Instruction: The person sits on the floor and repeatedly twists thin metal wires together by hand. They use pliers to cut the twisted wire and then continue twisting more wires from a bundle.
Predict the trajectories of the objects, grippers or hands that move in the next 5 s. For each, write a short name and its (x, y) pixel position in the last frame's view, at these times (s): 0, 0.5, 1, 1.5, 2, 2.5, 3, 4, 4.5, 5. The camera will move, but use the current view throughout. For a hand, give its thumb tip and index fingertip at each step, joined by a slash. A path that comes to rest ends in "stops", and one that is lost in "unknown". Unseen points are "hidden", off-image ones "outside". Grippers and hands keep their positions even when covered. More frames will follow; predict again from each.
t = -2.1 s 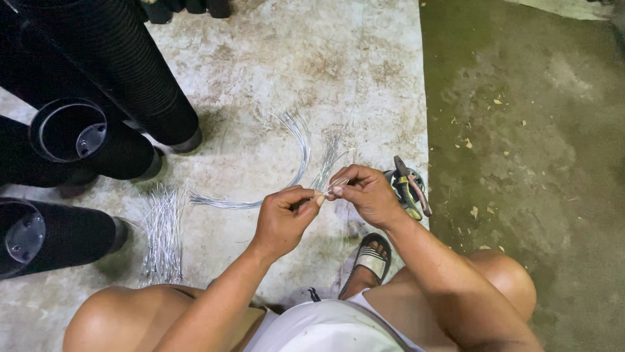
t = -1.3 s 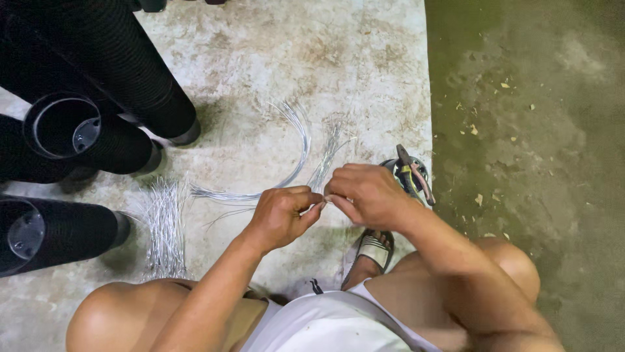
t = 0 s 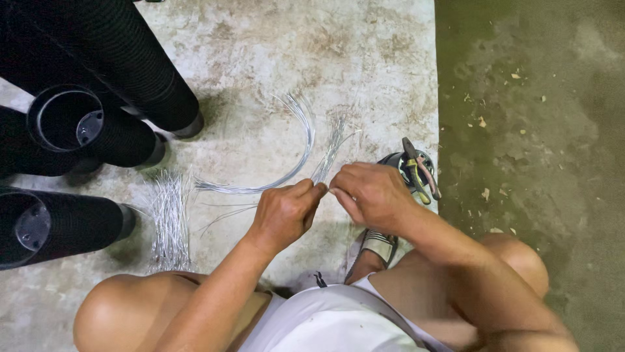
thin twisted wire strands: (327, 190) (325, 188) (323, 186) (329, 202) (320, 191) (324, 195) (330, 203) (329, 207) (334, 212) (327, 209)
left hand: (315, 198)/(324, 188) (317, 194)/(321, 185) (312, 191)/(317, 183) (322, 210)/(326, 204) (306, 197)/(316, 187) (315, 200)/(319, 195) (317, 211)/(325, 203) (314, 216)/(324, 203) (317, 220)/(329, 208) (320, 214)/(321, 210)
right hand: (336, 193)/(337, 187) (332, 193)/(330, 194) (331, 195)/(337, 194) (333, 198)/(332, 200) (327, 195)/(328, 200) (329, 204)/(331, 192) (336, 200)/(336, 208) (338, 212)/(339, 206) (337, 218)/(340, 220) (336, 215)/(338, 212)

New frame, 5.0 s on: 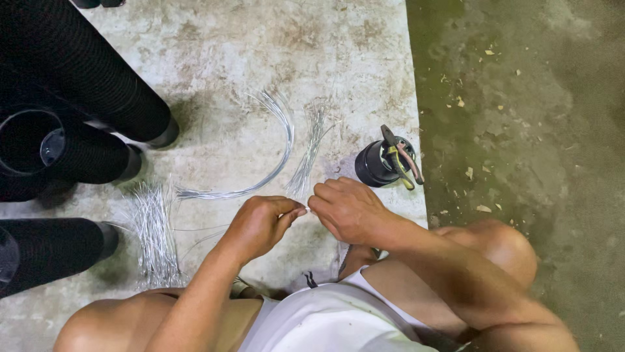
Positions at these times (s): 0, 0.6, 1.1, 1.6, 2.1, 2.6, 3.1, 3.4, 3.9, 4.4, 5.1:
pliers with yellow and pink handles: (397, 154) (397, 154) (394, 141) (394, 144) (322, 163) (300, 195) (302, 194) (302, 191) (301, 194) stops
thin twisted wire strands: (307, 208) (292, 178) (288, 160) (272, 154) (266, 152) (269, 158) (269, 159) (269, 159) (269, 161) stops
left hand: (301, 213)/(302, 209) (309, 206)/(304, 187) (285, 184)/(286, 174) (268, 180)/(267, 174) (257, 176)/(254, 169) (259, 185)/(257, 178) (262, 182)/(259, 180) (261, 180)/(259, 177) (262, 179)/(263, 179) (267, 179)/(273, 183) (266, 178)/(277, 184)
right hand: (316, 213)/(318, 209) (307, 194)/(300, 197) (381, 161)/(401, 134) (397, 163)/(413, 145) (328, 186)/(330, 188) (313, 215)/(301, 202) (315, 211)/(318, 204) (314, 210)/(315, 202) (310, 212)/(308, 200) (308, 211)/(306, 200) (312, 213)/(299, 199)

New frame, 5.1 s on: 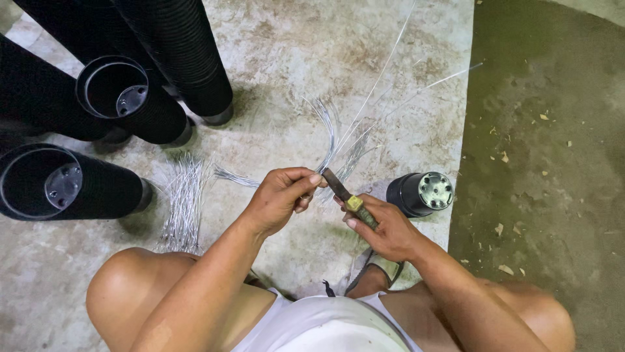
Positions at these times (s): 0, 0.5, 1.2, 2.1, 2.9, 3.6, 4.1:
pliers with yellow and pink handles: (353, 203) (354, 206) (356, 208) (346, 200) (345, 198) (427, 163) (431, 177)
left hand: (317, 179)/(325, 186) (314, 182)/(323, 193) (314, 185)/(318, 199) (313, 178)/(309, 180) (313, 177)/(312, 173) (317, 177)/(323, 171) (320, 182)/(326, 173)
right hand: (351, 223)/(341, 207) (351, 223)/(344, 209) (352, 226)/(347, 215) (344, 223)/(334, 214) (347, 219)/(349, 212) (417, 178)/(432, 175) (417, 196)/(442, 185)

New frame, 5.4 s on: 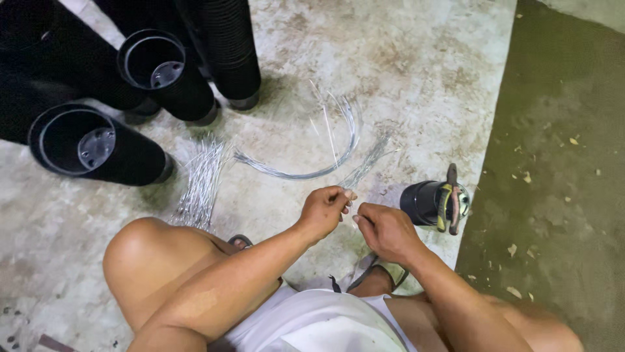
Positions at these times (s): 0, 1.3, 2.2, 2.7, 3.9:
thin twisted wire strands: (345, 186) (313, 195) (308, 147) (310, 151) (324, 173)
left hand: (350, 193)/(354, 201) (367, 209)/(360, 174) (311, 153)/(308, 141) (307, 156)/(309, 148) (322, 178)/(324, 171)
right hand: (357, 219)/(365, 222) (314, 218)/(314, 214) (356, 211)/(360, 212) (357, 169)/(361, 172) (396, 141)/(394, 137)

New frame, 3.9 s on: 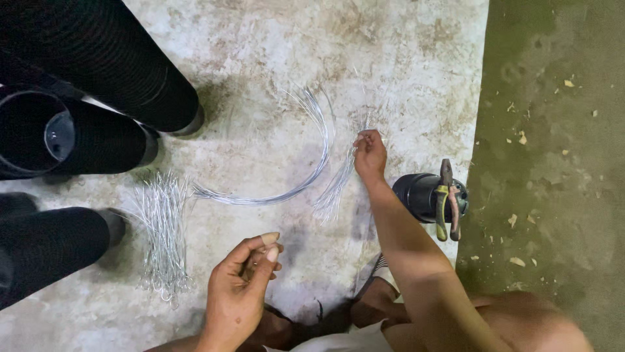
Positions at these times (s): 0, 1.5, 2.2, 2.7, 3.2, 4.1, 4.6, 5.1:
thin twisted wire strands: (276, 244) (236, 207) (262, 225) (331, 247) (334, 258) (329, 261) (315, 256) (273, 274)
left hand: (274, 256)/(277, 238) (235, 219)/(240, 199) (264, 239)/(272, 220) (323, 270)/(326, 255) (332, 270)/(341, 269) (326, 274)/(330, 266) (306, 258)/(313, 253) (240, 231)/(252, 225)
right hand: (364, 138)/(361, 134) (341, 270)/(335, 258) (294, 309)/(285, 307) (340, 251)/(338, 234) (345, 248)/(336, 250) (335, 258)/(336, 240) (331, 264)/(337, 238) (292, 282)/(283, 280)

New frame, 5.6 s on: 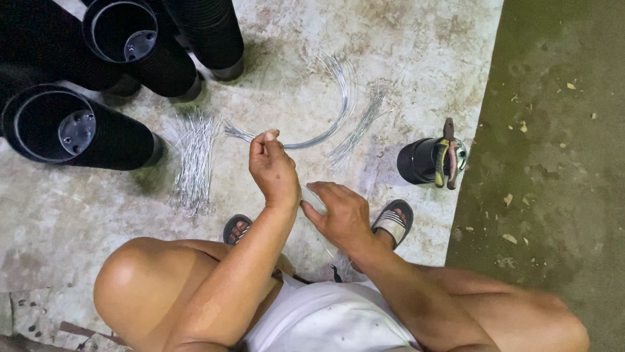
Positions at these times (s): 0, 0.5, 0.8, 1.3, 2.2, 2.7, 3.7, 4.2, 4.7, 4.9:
thin twisted wire strands: (299, 194) (304, 187) (304, 190) (322, 183) (328, 174) (362, 201) (349, 185) (352, 187) (362, 192) (366, 194)
left hand: (270, 134)/(278, 135) (270, 136)/(278, 136) (269, 134)/(276, 135) (252, 126)/(260, 127) (265, 126)/(272, 124) (365, 201)/(361, 186) (361, 201)/(360, 200) (362, 202)/(358, 204) (366, 205)/(360, 216) (367, 206)/(361, 216)
right hand: (308, 204)/(311, 186) (310, 196)/(311, 188) (314, 203)/(317, 201) (374, 215)/(375, 209) (378, 202)/(376, 203) (373, 202)/(371, 204) (369, 207)/(366, 209) (365, 208)/(363, 210) (382, 229)/(382, 215) (378, 219)/(378, 206)

